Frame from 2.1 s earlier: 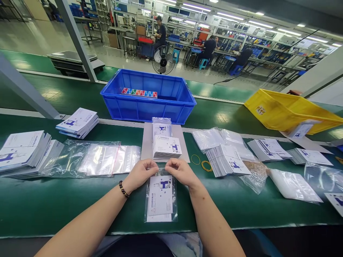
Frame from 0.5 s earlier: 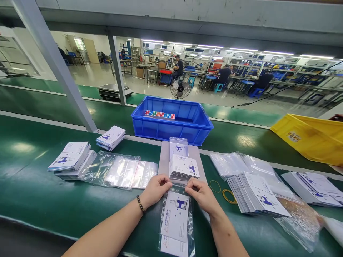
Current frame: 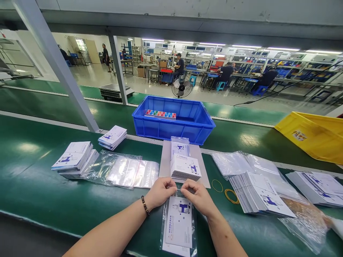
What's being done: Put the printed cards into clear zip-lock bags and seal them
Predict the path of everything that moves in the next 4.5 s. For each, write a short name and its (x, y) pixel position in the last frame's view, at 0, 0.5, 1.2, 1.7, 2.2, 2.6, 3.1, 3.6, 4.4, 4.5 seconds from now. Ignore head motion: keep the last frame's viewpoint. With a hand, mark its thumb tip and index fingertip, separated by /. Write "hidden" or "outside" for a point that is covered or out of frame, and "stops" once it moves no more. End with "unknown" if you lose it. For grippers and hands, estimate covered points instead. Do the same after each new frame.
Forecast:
clear zip-lock bag: hidden hidden (170, 198) (171, 209) (176, 214) (173, 215) (176, 214) (172, 218) (178, 217) (178, 217)
white card with purple print: (186, 166) (186, 166) (186, 166) (186, 166) (186, 166) (186, 166) (186, 165) (189, 181) (179, 219) (179, 220)
left hand: (177, 188)/(175, 191) (167, 178)/(168, 180) (166, 184)/(161, 192) (177, 182)/(174, 190) (176, 185)/(169, 192) (174, 187)/(176, 186) (172, 189)/(170, 194) (176, 191)/(175, 196) (178, 190)/(174, 193) (178, 190)/(175, 193)
right hand: (182, 188)/(184, 194) (182, 188)/(182, 191) (174, 188)/(171, 183) (177, 189)/(173, 184) (183, 184)/(180, 185) (182, 190)/(179, 195) (194, 174)/(195, 166) (202, 173)/(201, 169) (183, 193)/(183, 190) (183, 191)/(185, 194)

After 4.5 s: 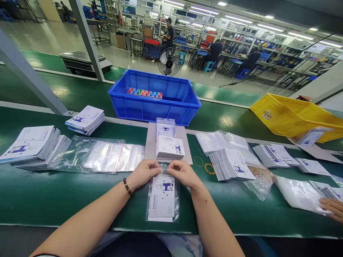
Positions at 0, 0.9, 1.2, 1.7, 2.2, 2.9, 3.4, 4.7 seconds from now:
clear zip-lock bag: hidden hidden hidden (130, 158) (159, 190) (159, 191) (160, 189) (163, 195)
white card with purple print: (171, 146) (171, 146) (171, 146) (171, 146) (171, 146) (171, 146) (171, 146) (163, 198)
left hand: (163, 169)/(159, 172) (162, 169)/(160, 172) (163, 171)/(162, 175) (130, 159)/(125, 163) (162, 164)/(155, 174) (164, 168)/(157, 175) (159, 165)/(161, 163) (164, 168)/(163, 172)
right hand: (168, 170)/(169, 172) (167, 170)/(168, 174) (165, 170)/(165, 175) (167, 165)/(167, 169) (163, 166)/(158, 162) (168, 163)/(167, 170) (167, 168)/(164, 172) (168, 174)/(169, 178)

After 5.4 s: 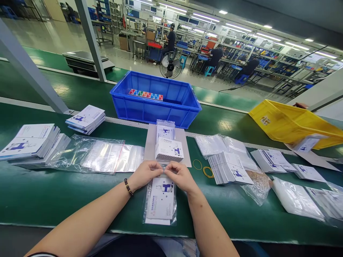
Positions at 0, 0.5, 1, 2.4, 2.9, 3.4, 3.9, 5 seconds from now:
clear zip-lock bag: hidden (132, 158) (147, 163) (155, 189) (155, 193) (155, 187) (156, 194) (157, 196)
white card with purple print: (170, 148) (170, 148) (170, 148) (170, 148) (170, 148) (170, 148) (170, 148) (157, 199)
left hand: (162, 170)/(161, 174) (139, 157)/(135, 162) (149, 163)/(143, 170) (161, 167)/(155, 173) (161, 167)/(153, 174) (156, 160)/(152, 169) (155, 169)/(152, 173) (162, 169)/(161, 171)
right hand: (166, 170)/(167, 174) (171, 165)/(169, 166) (161, 168)/(158, 163) (165, 165)/(163, 175) (165, 165)/(163, 174) (161, 169)/(157, 165) (172, 167)/(171, 168) (167, 175)/(167, 180)

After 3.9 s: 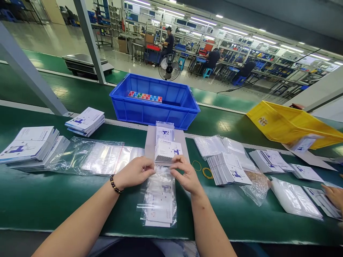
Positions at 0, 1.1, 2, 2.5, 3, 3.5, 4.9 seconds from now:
white card with purple print: (169, 149) (157, 201) stops
clear zip-lock bag: hidden hidden hidden (132, 160) (154, 191) (158, 195) (158, 196)
left hand: (154, 170)/(151, 174) (162, 171)/(161, 173) (162, 173)/(161, 176) (131, 162)/(128, 166) (161, 166)/(157, 175) (162, 168)/(157, 176) (158, 174)/(157, 178)
right hand: (171, 169)/(170, 169) (166, 176)/(167, 181) (163, 172)/(164, 176) (165, 167)/(165, 171) (163, 169)/(156, 166) (165, 167)/(164, 175) (186, 154)/(190, 147)

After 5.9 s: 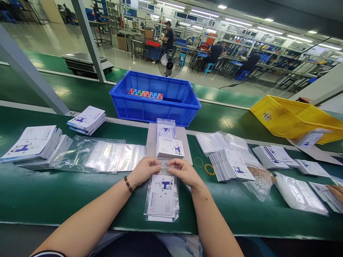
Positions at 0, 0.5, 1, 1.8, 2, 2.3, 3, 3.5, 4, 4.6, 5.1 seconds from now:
clear zip-lock bag: hidden hidden (135, 157) (156, 177) (157, 183) (160, 188) (161, 189) (160, 186) (158, 190) (161, 188) (162, 190)
left hand: (163, 167)/(160, 170) (164, 168)/(162, 171) (134, 159)/(132, 163) (159, 161)/(157, 168) (161, 162)/(158, 169) (162, 164)/(160, 171) (162, 165)/(157, 173) (157, 160)/(159, 162) (158, 169)/(154, 173) (162, 168)/(164, 157) (162, 166)/(162, 149)
right hand: (168, 169)/(167, 167) (166, 167)/(166, 171) (171, 161)/(169, 163) (162, 168)/(156, 164) (160, 168)/(158, 166) (163, 168)/(159, 168) (166, 163)/(164, 170) (165, 166)/(160, 169) (178, 155)/(177, 149) (184, 151)/(187, 146) (185, 147)/(185, 145)

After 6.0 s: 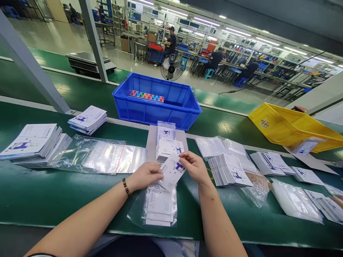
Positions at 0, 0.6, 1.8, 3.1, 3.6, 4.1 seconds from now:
clear zip-lock bag: (150, 200) (161, 194) (162, 191) (162, 197) stops
white card with purple print: (171, 172) (161, 198) (162, 195) (162, 198) stops
clear zip-lock bag: hidden hidden (138, 159) (153, 182) (162, 191) (159, 195)
white card with purple print: (170, 147) (170, 147) (170, 147) (170, 147) (170, 147) (178, 147)
left hand: (163, 175)/(163, 179) (163, 169)/(161, 173) (143, 158)/(140, 165) (157, 161)/(153, 170) (156, 171)/(152, 175) (160, 175)/(158, 179)
right hand: (179, 159)/(178, 159) (169, 174)/(167, 168) (162, 166)/(161, 168) (161, 168)/(160, 165) (171, 172)/(173, 174) (191, 152)/(191, 148)

